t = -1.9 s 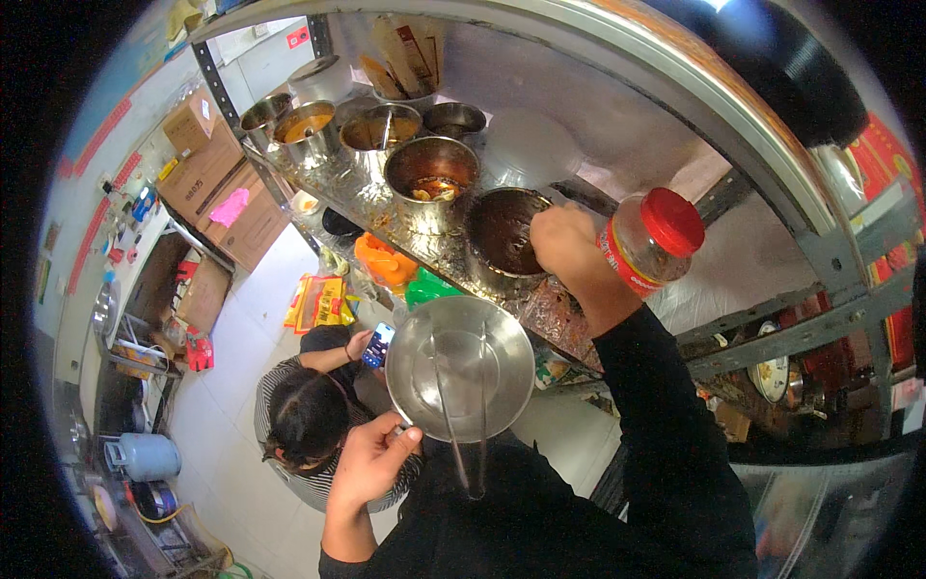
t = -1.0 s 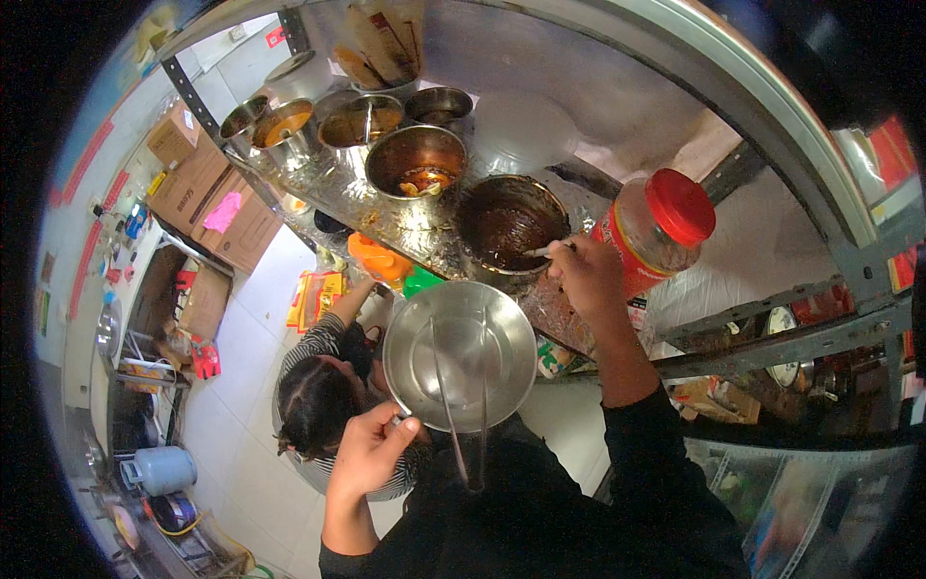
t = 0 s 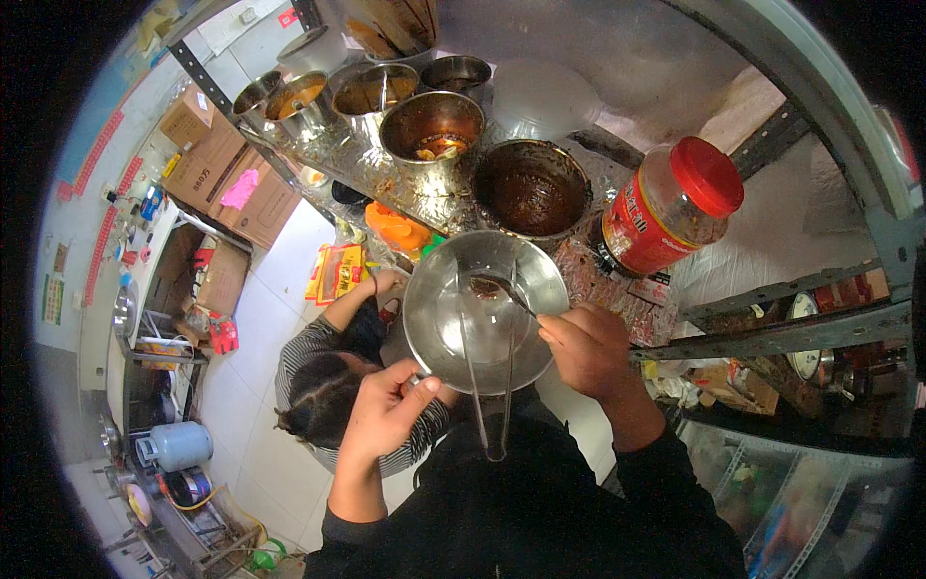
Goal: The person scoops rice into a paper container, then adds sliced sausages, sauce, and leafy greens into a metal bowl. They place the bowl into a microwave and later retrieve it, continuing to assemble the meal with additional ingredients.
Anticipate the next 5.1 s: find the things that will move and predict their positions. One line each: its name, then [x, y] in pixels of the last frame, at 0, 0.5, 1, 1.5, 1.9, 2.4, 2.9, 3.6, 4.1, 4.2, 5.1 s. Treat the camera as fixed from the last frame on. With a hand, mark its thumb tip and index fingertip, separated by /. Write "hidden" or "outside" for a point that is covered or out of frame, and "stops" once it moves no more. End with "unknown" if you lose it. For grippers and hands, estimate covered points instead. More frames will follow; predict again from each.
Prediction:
metal sauce spoon: [509, 294] [526, 288] [570, 203] [551, 216] [566, 217] [515, 296] [539, 248] [561, 222] [538, 253] [520, 292] [524, 209]
right hand: [539, 339]/[540, 326] [556, 328]/[559, 315] [621, 214]/[615, 234] [568, 210]/[569, 224] [610, 216]/[603, 229] [554, 310]/[553, 299] [601, 265]/[596, 262] [597, 214]/[596, 235] [596, 263]/[593, 267] [563, 301]/[565, 296] [538, 209]/[541, 206]

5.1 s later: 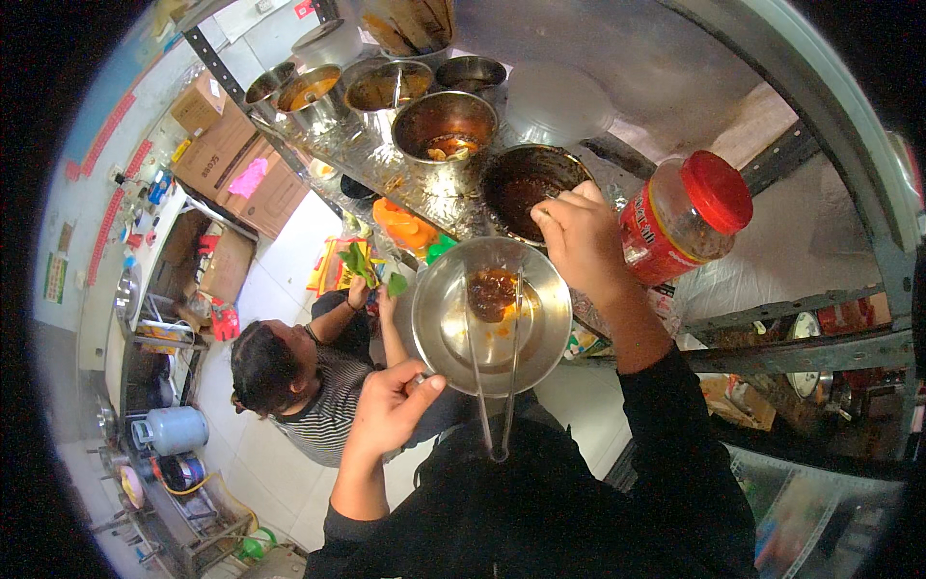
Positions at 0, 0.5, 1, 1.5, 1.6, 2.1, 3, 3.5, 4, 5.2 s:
steel bowl with handle: [492, 316] [492, 316] [491, 317] [495, 318] [496, 320] [481, 327] [541, 509] outside outside outside
metal tongs: [495, 366] [494, 366] [497, 366] [496, 365] [499, 364] [491, 365] [538, 531] outside outside outside
metal sauce spoon: [532, 214] [563, 229] [530, 300] [571, 207] [563, 206] [576, 226] hidden hidden hidden hidden
left hand: [439, 381]/[428, 388] [441, 380]/[433, 388] [441, 381]/[433, 388] [444, 381]/[438, 388] [444, 380]/[440, 388] [439, 385]/[436, 390] [480, 516]/[473, 512] outside outside outside
right hand: [547, 215]/[549, 212] [604, 231]/[601, 248] [574, 304]/[574, 299] [615, 235]/[607, 241] [597, 215]/[593, 218] [567, 330]/[589, 306] [555, 563]/[552, 562] outside outside outside

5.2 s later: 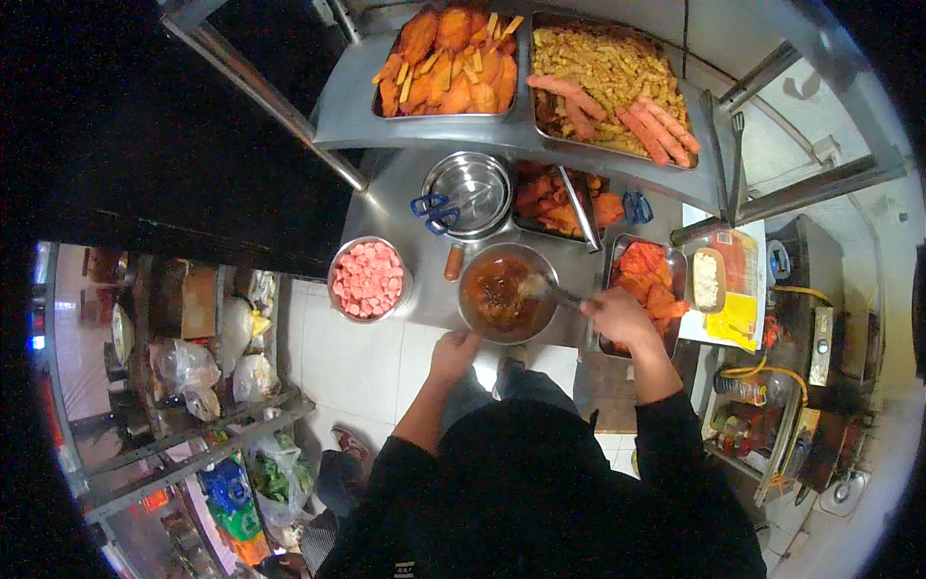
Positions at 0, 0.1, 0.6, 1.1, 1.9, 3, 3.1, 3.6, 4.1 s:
metal tongs: [561, 297] [534, 296] [532, 291] [534, 305] stops
glass fridge door: [122, 500] [122, 500] [122, 500] [122, 500] [71, 298] [438, 196] stops
clear plastic tub of greens: hidden hidden hidden hidden hidden [83, 222] [83, 222] [154, 111] [138, 105]
left hand: [478, 331]/[474, 346] [480, 329]/[475, 344] [351, 359]/[371, 368] [161, 277]/[158, 273] [112, 306]/[122, 300] [238, 456]/[243, 453] [211, 431]/[212, 423] [152, 103]/[163, 105] [151, 95]/[150, 97]
right hand: [567, 305]/[578, 311] [561, 311]/[573, 316] [579, 320]/[584, 292] [553, 384]/[565, 378] [455, 463]/[461, 455] [383, 431]/[388, 424] [362, 407]/[367, 397] [279, 100]/[303, 86] [295, 89]/[317, 78]

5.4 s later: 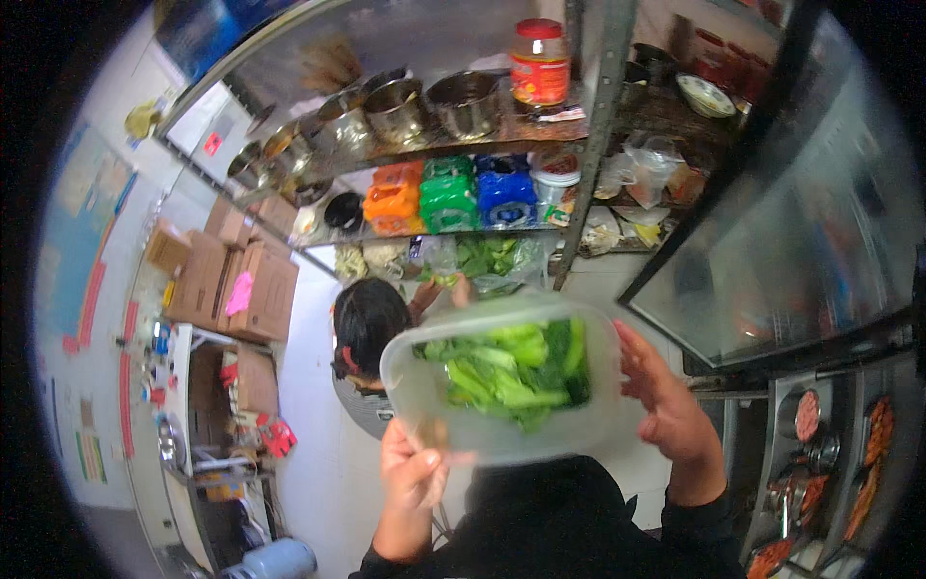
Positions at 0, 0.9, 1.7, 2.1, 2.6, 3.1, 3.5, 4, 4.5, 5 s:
clear plastic tub of greens: [503, 376] [736, 552] [778, 493] [803, 490] [824, 444] [817, 500] [799, 546] [810, 538] [816, 534] [803, 535]
left hand: [434, 452]/[422, 438] [615, 501]/[609, 478] [760, 493]/[777, 483] [783, 477]/[798, 470] [794, 448]/[799, 452] [822, 494]/[827, 495] [836, 525]/[841, 523] [865, 504]/[865, 503] unknown
right hand: [646, 428]/[625, 326] [800, 535]/[828, 434] [751, 531]/[782, 490] [765, 522]/[791, 497] [795, 477]/[804, 471] [803, 534]/[800, 536] outside/[780, 577] [785, 566]/[782, 560] [795, 567]/[791, 553] [786, 574]/[780, 560]

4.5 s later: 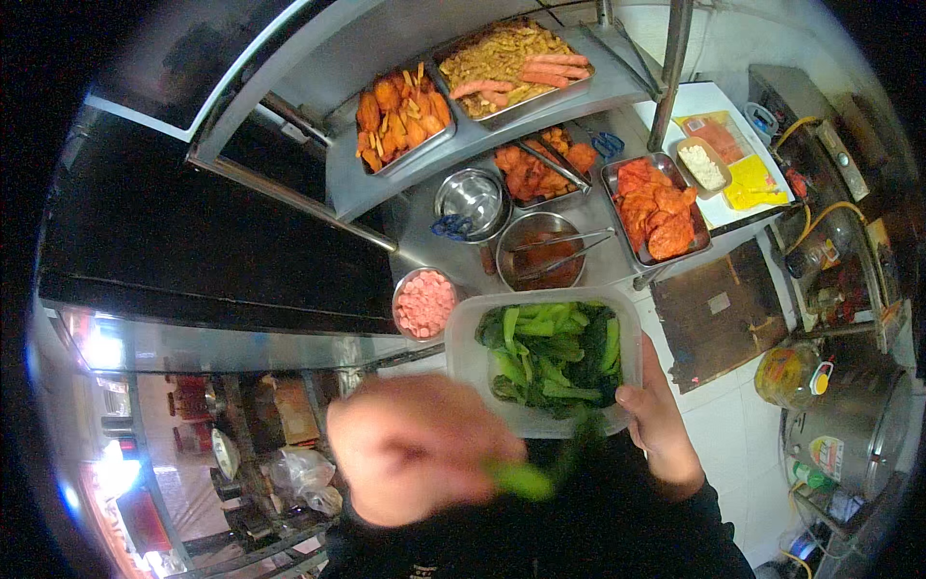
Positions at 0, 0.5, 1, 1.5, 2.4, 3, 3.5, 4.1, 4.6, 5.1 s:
clear plastic tub of greens: [544, 362] [557, 375] [576, 375] [670, 354] [632, 282] [659, 262] [652, 266] [644, 262] [629, 266] [622, 270]
leafy green stalk: [550, 466] [582, 550] [594, 549] [507, 273] [547, 236] stops
leafy green stalk: hidden hidden hidden hidden hidden [625, 223] [654, 229] [649, 226] [613, 224] [614, 248]
left hand: [476, 485]/[480, 452] outside outside [483, 293]/[473, 255] [622, 263]/[629, 253] [614, 215]/[620, 200] [619, 206]/[640, 189] [605, 211]/[623, 196] [596, 218]/[607, 204] [585, 236]/[600, 225]
right hand: [621, 391]/[613, 318] [636, 406]/[628, 333] [653, 398]/[644, 336] [734, 389]/[725, 342] [677, 327]/[703, 282] [715, 297]/[715, 258] [709, 298]/[705, 259] [699, 300]/[695, 256] [682, 301]/[685, 261] [674, 302]/[679, 262]

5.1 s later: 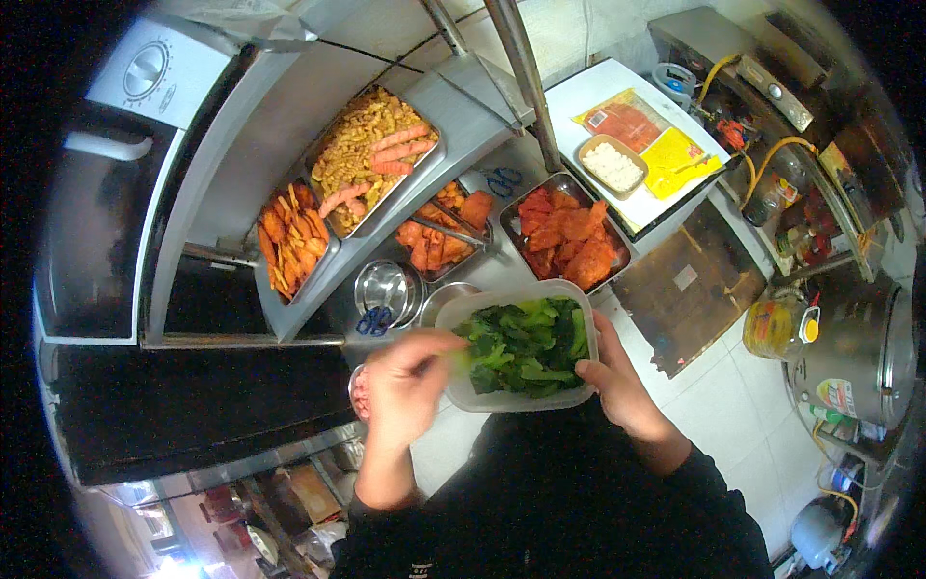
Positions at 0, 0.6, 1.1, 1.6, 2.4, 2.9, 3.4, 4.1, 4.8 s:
clear plastic tub of greens: [517, 346] [505, 352] [502, 355] [609, 331] [545, 333] [554, 335] [544, 343] [613, 311] [542, 222]
leafy green stalk: [477, 355] [457, 368] [409, 354] [423, 321] [435, 327] hidden hidden hidden hidden
leafy green stalk: hidden hidden hidden hidden hidden hidden [515, 336] [449, 327] [442, 329]
left hand: [445, 353]/[454, 341] [419, 358]/[420, 348] [398, 341]/[390, 330] [413, 318]/[411, 306] [509, 352]/[517, 337] [514, 345]/[522, 316] [503, 354]/[515, 339] [440, 324]/[441, 312] [442, 368]/[441, 348]
right hand: [576, 366]/[583, 312] [566, 371]/[571, 313] [564, 373]/[566, 311] [673, 355]/[658, 316] [607, 357]/[608, 298] [614, 362]/[616, 305] [609, 366]/[606, 310] [671, 347]/[672, 307] [615, 261]/[589, 229]

